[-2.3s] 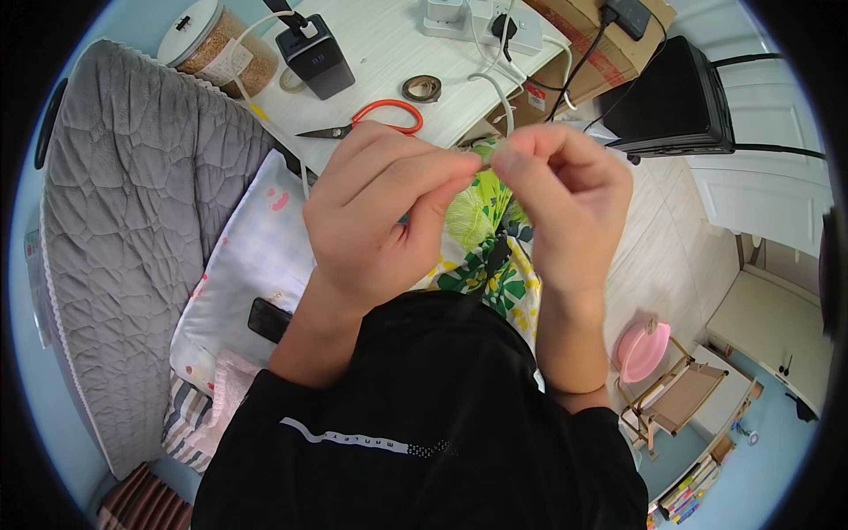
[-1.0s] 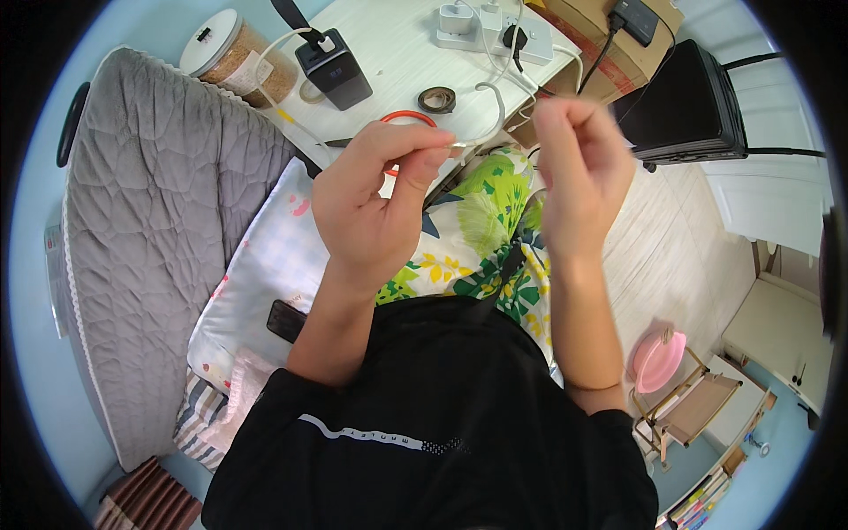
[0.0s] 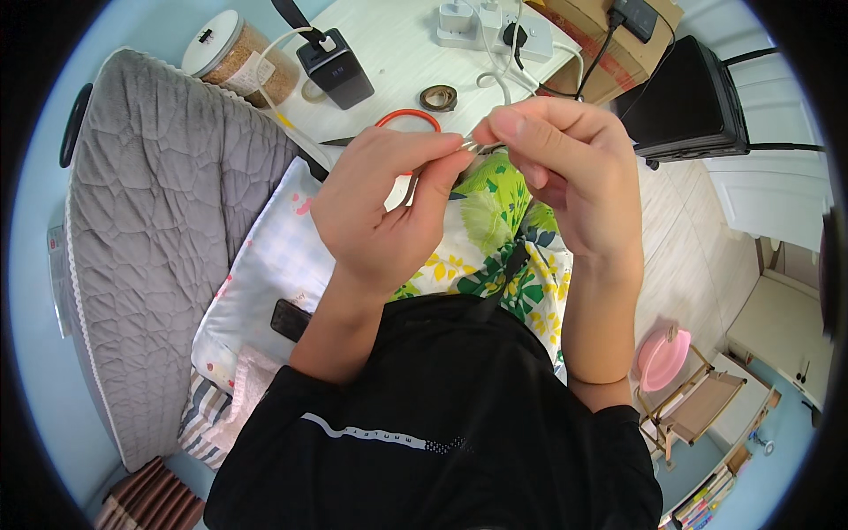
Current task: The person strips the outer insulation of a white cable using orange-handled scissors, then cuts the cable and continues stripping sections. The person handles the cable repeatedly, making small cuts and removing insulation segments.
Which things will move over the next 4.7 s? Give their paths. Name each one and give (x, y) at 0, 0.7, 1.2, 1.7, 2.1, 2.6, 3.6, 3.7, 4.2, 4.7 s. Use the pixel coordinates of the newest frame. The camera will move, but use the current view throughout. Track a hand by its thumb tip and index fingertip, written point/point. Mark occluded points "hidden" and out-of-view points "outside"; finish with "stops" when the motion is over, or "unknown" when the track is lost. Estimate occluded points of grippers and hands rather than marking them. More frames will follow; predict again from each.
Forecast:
white cable: (472, 144) (449, 145) (475, 155) (476, 149) (470, 141) (475, 146) (472, 135) (468, 136) (459, 133) (435, 122)
left hand: (458, 155)/(451, 145) (434, 155)/(430, 146) (450, 163)/(450, 160) (453, 155)/(440, 153) (447, 155)/(430, 143) (448, 161)/(441, 153) (436, 145)/(449, 141) (433, 142)/(447, 141) (430, 133)/(426, 127) (417, 143)/(408, 126)
right hand: (503, 119)/(480, 125) (451, 131)/(448, 135) (441, 72)/(461, 90) (541, 145)/(546, 128) (454, 165)/(473, 135) (482, 160)/(479, 160) (487, 105)/(489, 108) (476, 108)/(480, 109) (496, 64)/(511, 69) (437, 146)/(434, 121)

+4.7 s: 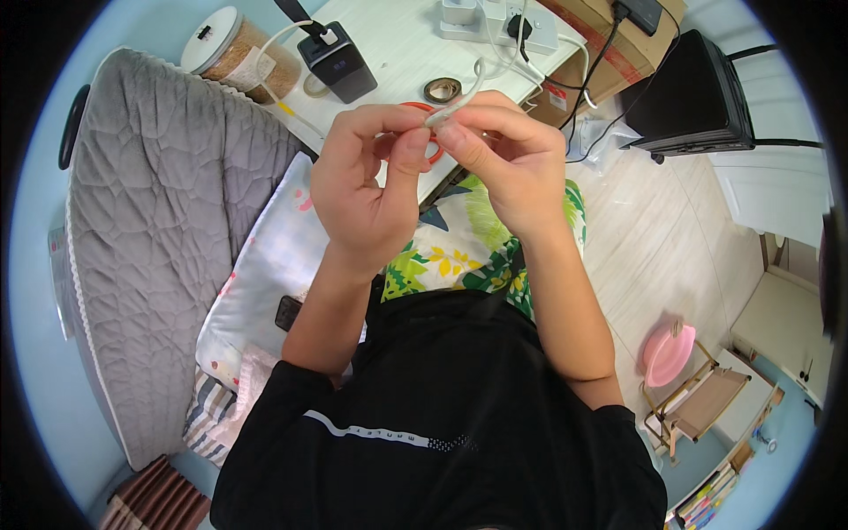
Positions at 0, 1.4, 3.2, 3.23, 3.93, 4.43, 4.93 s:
white cable: (441, 115) (466, 108) (443, 96) (444, 97) (455, 101) (450, 89) (459, 100)
strip of clear tape: hidden hidden hidden hidden (450, 113) (454, 111) (471, 112)
left hand: (423, 137)/(413, 119) (447, 126)/(448, 116) (426, 114)/(421, 102) (427, 114)/(422, 103) (437, 109)/(431, 103) (429, 104)/(430, 95) (434, 118)/(432, 96)
right hand: (444, 140)/(440, 113) (476, 65)/(494, 75) (445, 105)/(443, 106) (447, 105)/(446, 106) (462, 116)/(467, 123) (469, 126)/(477, 127) (488, 123)/(496, 126)

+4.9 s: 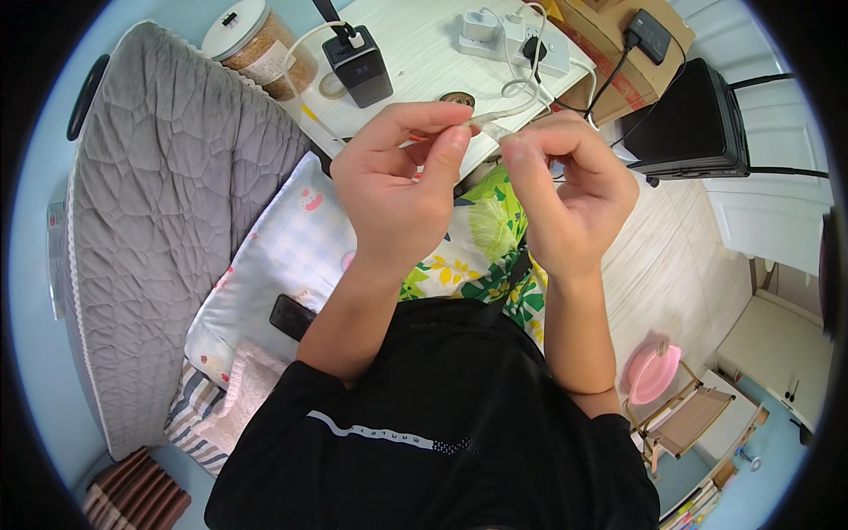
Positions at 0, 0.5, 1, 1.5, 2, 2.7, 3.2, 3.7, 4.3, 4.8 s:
white cable: (484, 118) (468, 131) (471, 129) (434, 108) (439, 136) (464, 153) (452, 142) (427, 139) (428, 143) (429, 150)
strip of clear tape: (496, 131) (635, 54) (551, 135) (528, 154) hidden hidden hidden (531, 161) hidden hidden
left hand: (458, 133)/(459, 111) (448, 144)/(440, 120) (452, 142)/(446, 118) (427, 124)/(421, 113) (420, 144)/(421, 134) (449, 179)/(451, 121) (439, 164)/(442, 117) (417, 162)/(419, 112) (415, 164)/(419, 122) (415, 172)/(418, 131)
right hand: (510, 143)/(518, 146) (641, 69)/(632, 85) (516, 146)/(542, 137) (527, 147)/(523, 137) (531, 152)/(512, 162) (518, 177)/(517, 172) (531, 180)/(529, 170) (546, 187)/(534, 182) (534, 198)/(524, 193) (525, 186)/(528, 174)

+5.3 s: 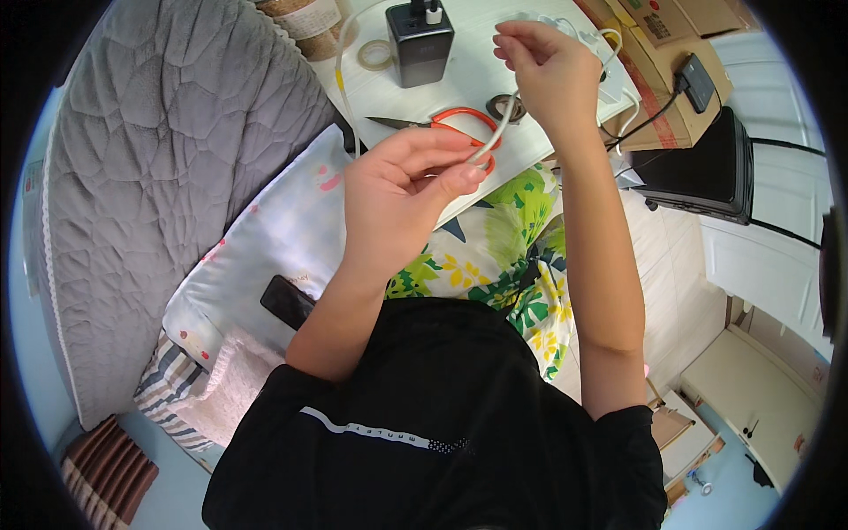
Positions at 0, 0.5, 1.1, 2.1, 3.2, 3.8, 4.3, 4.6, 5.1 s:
white cable: (486, 147) (512, 161) (613, 199) (618, 217) (628, 256) (616, 221) (606, 204) (586, 228) (591, 226)
left hand: (471, 172)/(467, 142) (504, 185)/(488, 138) (542, 226)/(581, 201) (587, 228)/(604, 176) (593, 255)/(620, 260) (573, 237)/(594, 243) (559, 226)/(576, 222) (567, 242)/(573, 221) (577, 244)/(575, 240)
right hand: (504, 43)/(505, 35) (539, 175)/(554, 160) (598, 239)/(603, 227) (641, 229)/(616, 217) (634, 267)/(626, 263) (602, 231)/(594, 231) (603, 220)/(600, 224) (615, 224)/(587, 211) (594, 226)/(577, 220)

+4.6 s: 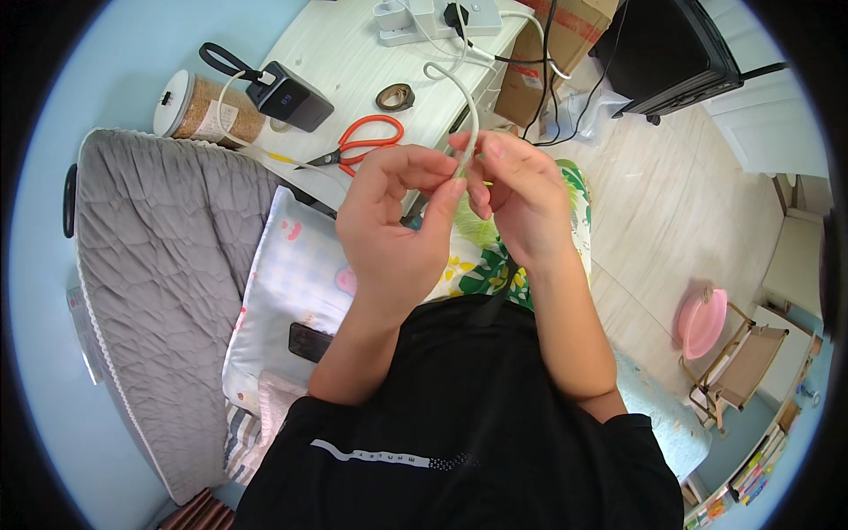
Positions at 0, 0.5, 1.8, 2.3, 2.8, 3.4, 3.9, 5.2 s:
white cable: (465, 159) (447, 153) (386, 132) (375, 145) (400, 136) (387, 141) (387, 143) (404, 147)
left hand: (456, 184)/(436, 160) (444, 179)/(429, 176) (381, 135)/(387, 131) (363, 130)/(365, 134) (374, 128)/(387, 132) (375, 124)/(380, 129) (375, 130)/(377, 140) (395, 139)/(390, 135)
right hand: (493, 136)/(462, 143) (450, 151)/(435, 157) (404, 166)/(416, 167) (389, 160)/(400, 156) (410, 149)/(401, 149) (400, 164)/(408, 151) (399, 167)/(405, 154) (410, 168)/(416, 161)

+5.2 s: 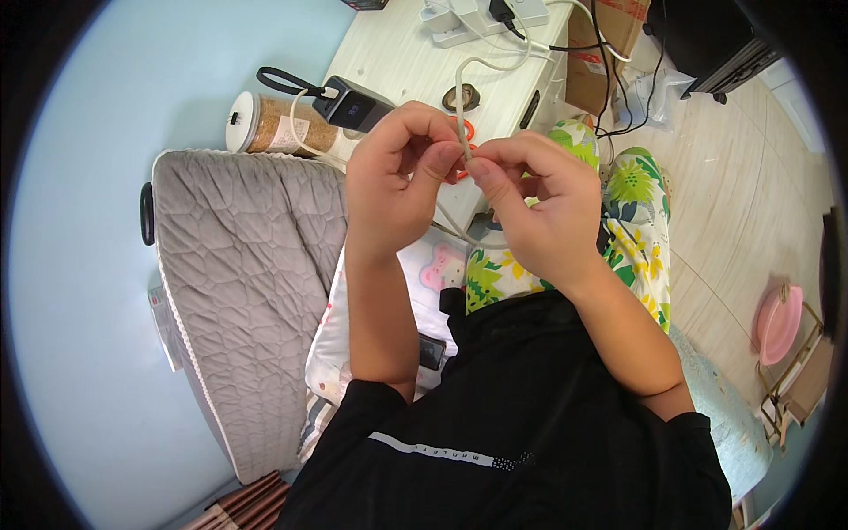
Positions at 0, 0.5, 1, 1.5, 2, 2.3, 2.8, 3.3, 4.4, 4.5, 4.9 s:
white cable: (466, 148) (453, 159) (404, 170) (463, 147) (503, 172) (493, 184) (467, 180) (468, 187) (463, 193) (463, 195) (465, 216)
orange-handled scissors: (468, 136) (468, 136) (410, 159) (459, 213) (591, 236) (588, 245) (576, 233) (579, 228) (570, 224) (570, 226) (571, 237)
left hand: (456, 141)/(451, 138) (469, 177)/(479, 160) (409, 193)/(413, 176) (445, 177)/(447, 153) (478, 196)/(481, 173) (468, 203)/(474, 181) (445, 199)/(452, 179) (442, 204)/(451, 182) (440, 207)/(448, 189) (440, 209)/(448, 191) (439, 223)/(450, 209)
right hand: (474, 168)/(480, 160) (477, 173)/(464, 155) (441, 162)/(430, 137) (472, 219)/(467, 200) (584, 267)/(594, 209) (630, 271)/(587, 269) (613, 246)/(617, 255) (620, 222)/(607, 270) (605, 207)/(607, 262) (604, 208)/(609, 263) (598, 224)/(621, 252)

